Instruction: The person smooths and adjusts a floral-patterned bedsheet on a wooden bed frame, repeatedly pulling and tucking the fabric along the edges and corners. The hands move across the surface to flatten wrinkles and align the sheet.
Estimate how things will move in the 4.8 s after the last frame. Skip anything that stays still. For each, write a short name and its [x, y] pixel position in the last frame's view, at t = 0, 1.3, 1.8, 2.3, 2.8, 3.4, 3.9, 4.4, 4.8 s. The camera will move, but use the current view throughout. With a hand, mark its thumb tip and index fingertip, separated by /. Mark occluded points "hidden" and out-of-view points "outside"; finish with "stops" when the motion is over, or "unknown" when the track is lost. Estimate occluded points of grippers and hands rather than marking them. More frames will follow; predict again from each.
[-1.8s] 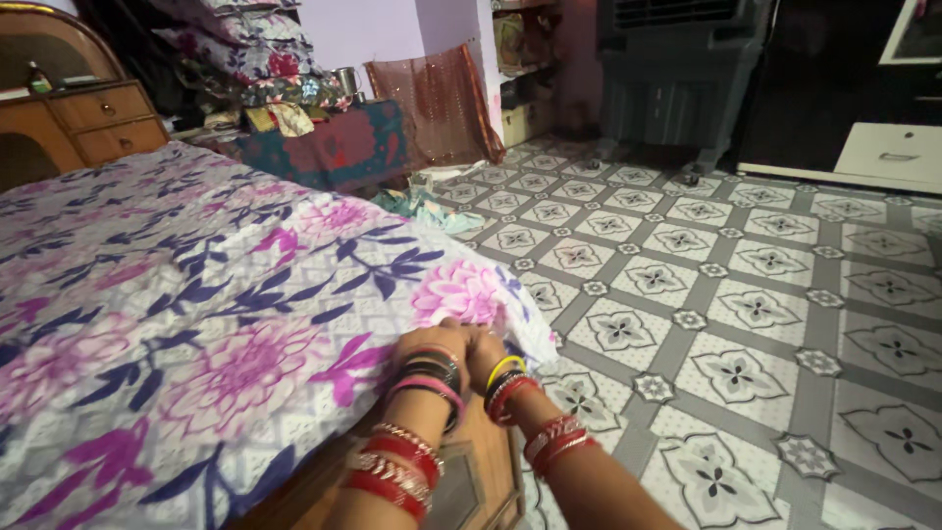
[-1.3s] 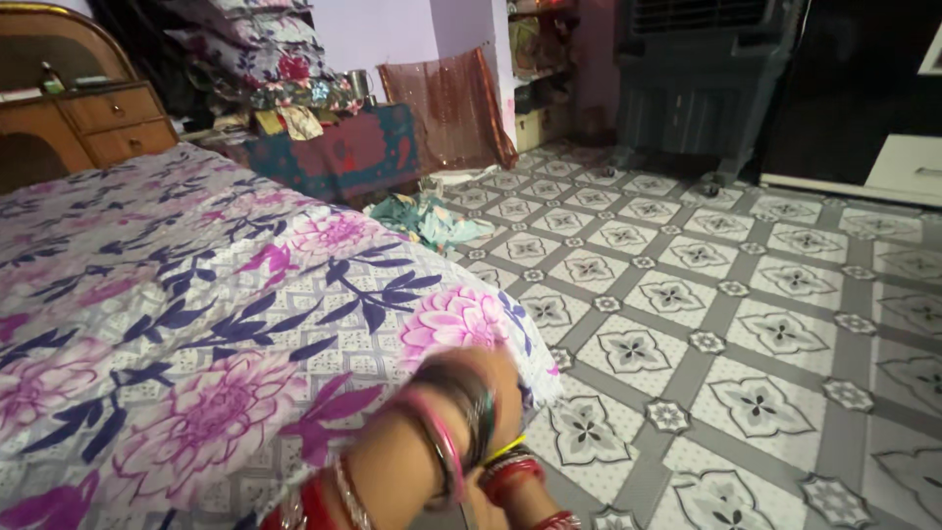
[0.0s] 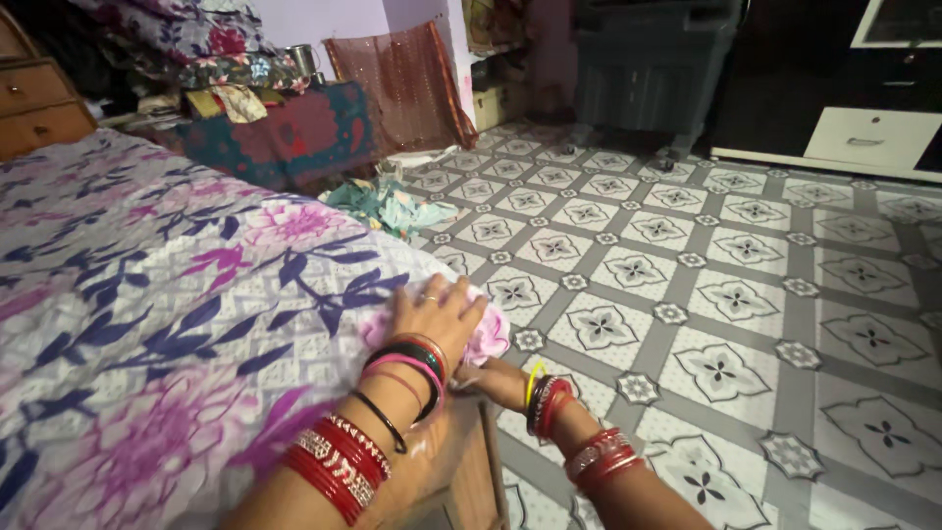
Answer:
floral bedsheet: [162, 287] [151, 282] [98, 321] [50, 322] outside outside outside outside outside
left hand: [457, 354]/[483, 294] [383, 406]/[402, 338] [340, 458]/[311, 414] [334, 459]/[313, 418] [273, 516]/[222, 457] outside outside outside unknown
right hand: [451, 373]/[436, 374] [412, 402]/[430, 404] [439, 379]/[443, 377] [439, 375]/[437, 367] [433, 356]/[433, 362] outside outside outside outside

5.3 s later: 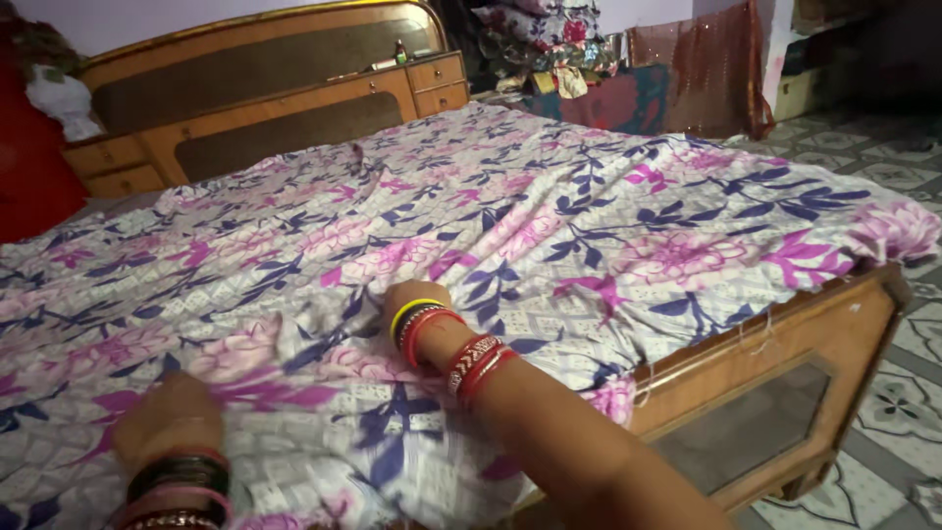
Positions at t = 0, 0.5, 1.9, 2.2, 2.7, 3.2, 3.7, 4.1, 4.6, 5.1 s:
floral bedsheet: [397, 243] [393, 242] [406, 257] [398, 263] [407, 261] [416, 248] [403, 248] [417, 253] [421, 243] [410, 244]
left hand: [190, 392]/[183, 405] [118, 409]/[106, 411] [358, 489]/[366, 468] [452, 516]/[451, 455] [403, 486]/[407, 459] [480, 505]/[422, 468] [459, 501]/[418, 472] [479, 506]/[454, 447] [588, 414]/[574, 390] [600, 445]/[569, 375]
right hand: [390, 314]/[397, 310] [371, 351]/[368, 330] [484, 435]/[470, 420] [555, 475]/[548, 432] [544, 434]/[528, 413] outside/[514, 443] [525, 488]/[505, 430] [605, 462]/[563, 401] [617, 429]/[577, 398] [616, 454]/[580, 375]

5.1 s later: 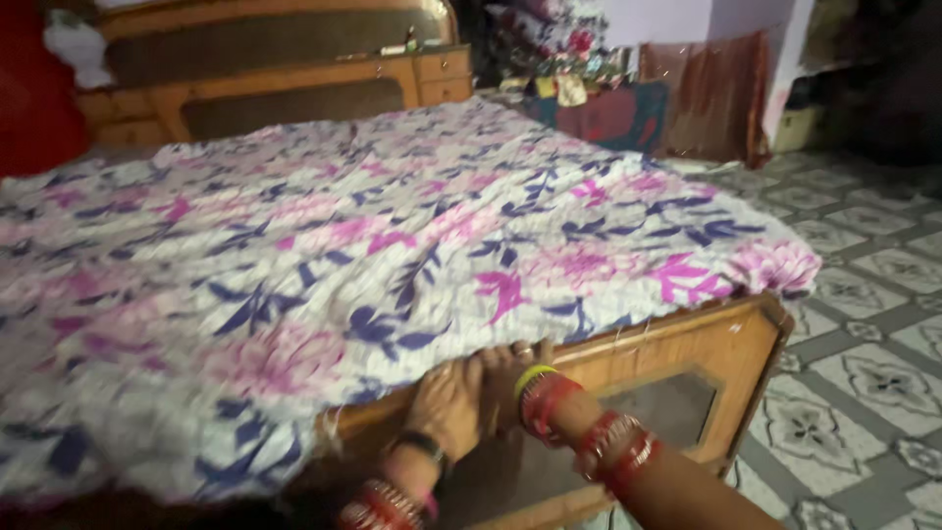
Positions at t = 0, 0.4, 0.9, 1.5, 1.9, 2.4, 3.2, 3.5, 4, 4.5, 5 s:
floral bedsheet: [346, 224] [308, 249] [258, 250] [281, 240] [299, 234] [318, 231] [327, 169] [332, 176] [347, 189] [353, 182] [377, 190]
left hand: [484, 418]/[469, 356] [366, 451]/[369, 424] [72, 427]/[24, 474] outside [90, 345]/[85, 351] [92, 331]/[72, 338] [305, 224]/[284, 226] [290, 229]/[272, 224] [276, 215]/[264, 220] [324, 203]/[316, 193] [342, 223]/[331, 212]
right hand: [502, 430]/[488, 359] [486, 436]/[481, 363] [253, 432]/[245, 383] [201, 399]/[217, 360] [287, 318]/[309, 297] [315, 291]/[304, 279] [333, 221]/[349, 207] [326, 203]/[351, 185] [336, 204]/[343, 194] [327, 213]/[331, 191] [345, 219]/[350, 203]

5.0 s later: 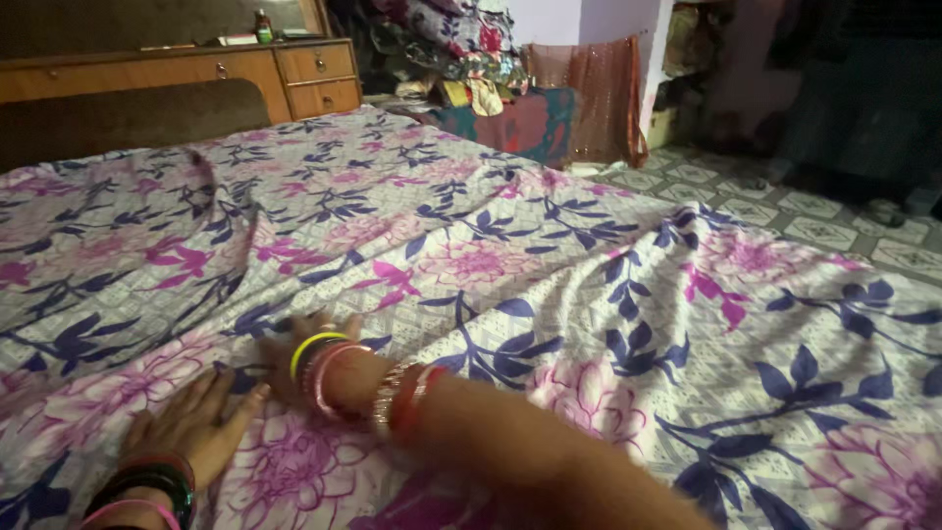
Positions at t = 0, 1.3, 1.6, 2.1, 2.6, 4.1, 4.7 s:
floral bedsheet: [316, 309] [349, 296] [379, 281] [487, 286] [470, 260] [480, 234] [482, 236]
left hand: [262, 398]/[224, 368] [378, 359]/[333, 341] [421, 351]/[352, 345] [411, 354]/[346, 344] [395, 346]/[333, 344] [548, 263]/[516, 256] [522, 260]/[509, 266]
right hand: [267, 388]/[264, 345] [321, 346]/[335, 311] [393, 313]/[380, 291] [484, 320]/[480, 289] [468, 304]/[465, 272] [539, 228]/[535, 215] [580, 188]/[577, 199]

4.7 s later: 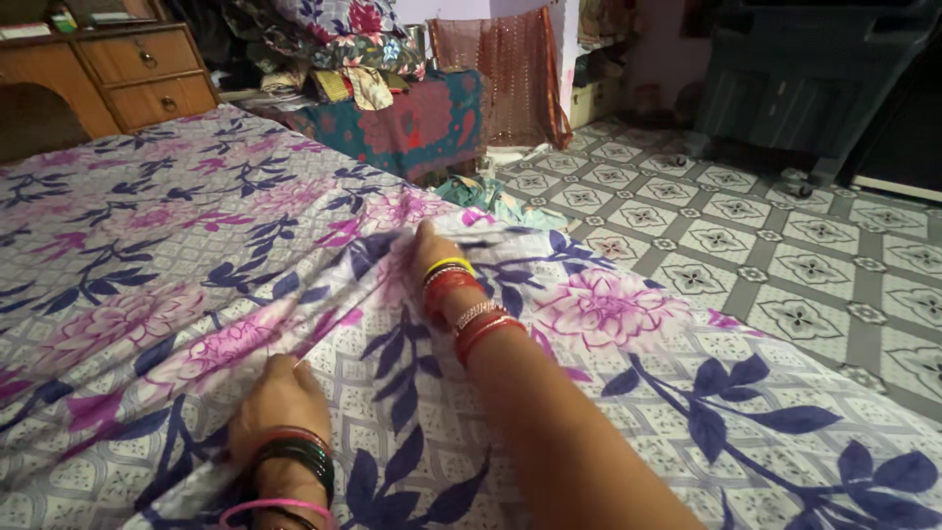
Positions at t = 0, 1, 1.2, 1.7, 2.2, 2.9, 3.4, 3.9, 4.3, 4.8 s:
floral bedsheet: [265, 324] [300, 313] [316, 314] [302, 322] [136, 440] outside hidden hidden hidden hidden
left hand: [305, 365]/[294, 370] [472, 380]/[447, 338] [483, 388]/[445, 337] [459, 363]/[429, 334] outside outside unknown
right hand: [420, 228]/[425, 237] [508, 251]/[508, 236] [498, 309]/[505, 256] [579, 300]/[595, 271] [578, 292]/[569, 256] outside unknown

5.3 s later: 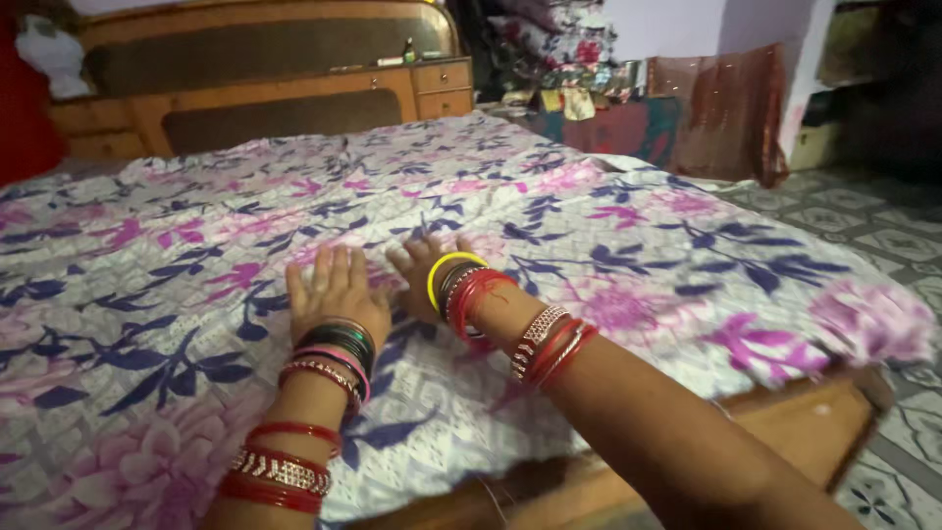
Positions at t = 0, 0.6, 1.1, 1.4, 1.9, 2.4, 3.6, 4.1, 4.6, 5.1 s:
left hand: [383, 289]/[355, 250] outside unknown
right hand: [400, 305]/[398, 264] outside unknown

